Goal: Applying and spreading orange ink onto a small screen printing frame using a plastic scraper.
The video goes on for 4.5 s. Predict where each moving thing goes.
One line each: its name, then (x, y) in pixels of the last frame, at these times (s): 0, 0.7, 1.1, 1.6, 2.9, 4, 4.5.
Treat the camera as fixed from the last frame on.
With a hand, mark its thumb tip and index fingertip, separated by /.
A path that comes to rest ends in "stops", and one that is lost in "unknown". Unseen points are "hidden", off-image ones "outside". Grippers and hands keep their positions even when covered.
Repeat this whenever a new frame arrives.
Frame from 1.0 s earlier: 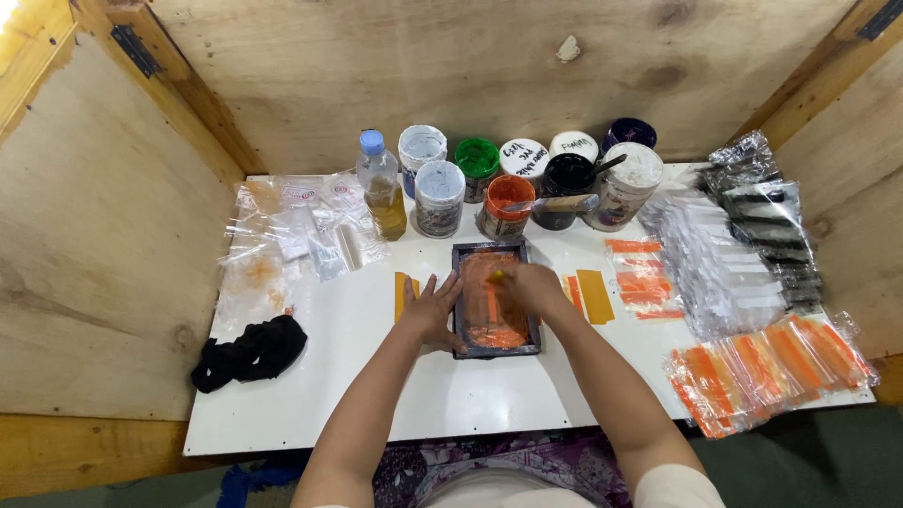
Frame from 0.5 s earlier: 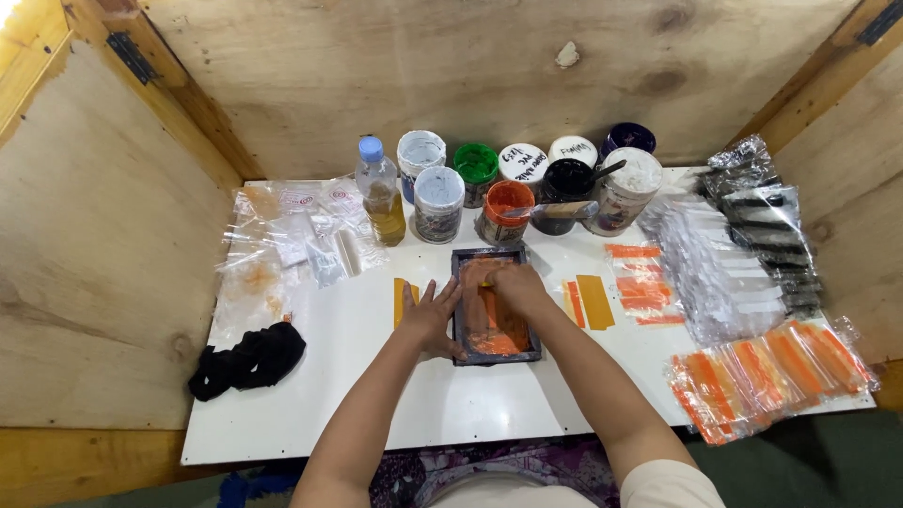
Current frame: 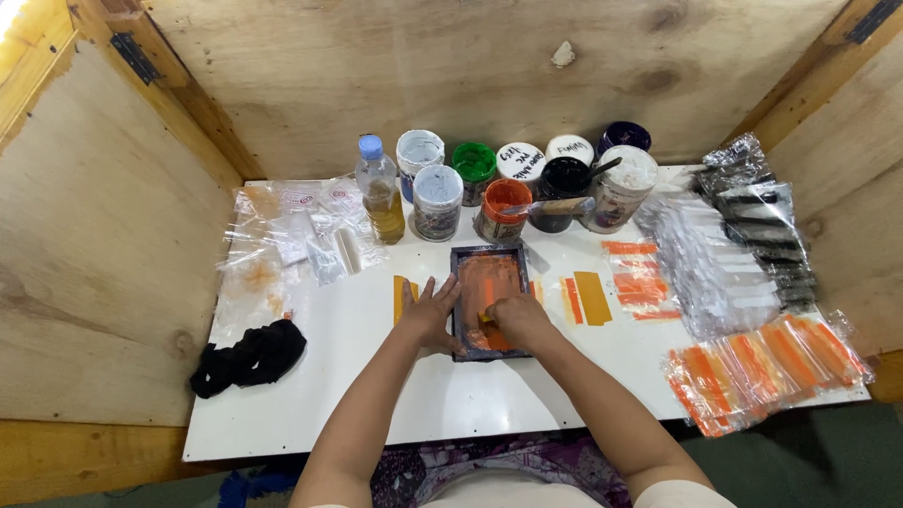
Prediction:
yellow plastic scraper: (485, 317) (487, 269) (488, 273) (486, 313) (514, 344) stops
left hand: (469, 356)/(460, 286) (469, 356)/(459, 287) (469, 355)/(460, 285) (468, 355)/(460, 286) (451, 308)/(445, 286) stops
right hand: (496, 325)/(491, 321) (491, 276)/(481, 270) (496, 274)/(486, 275) (497, 321)/(492, 317) (531, 333)/(543, 321) stops

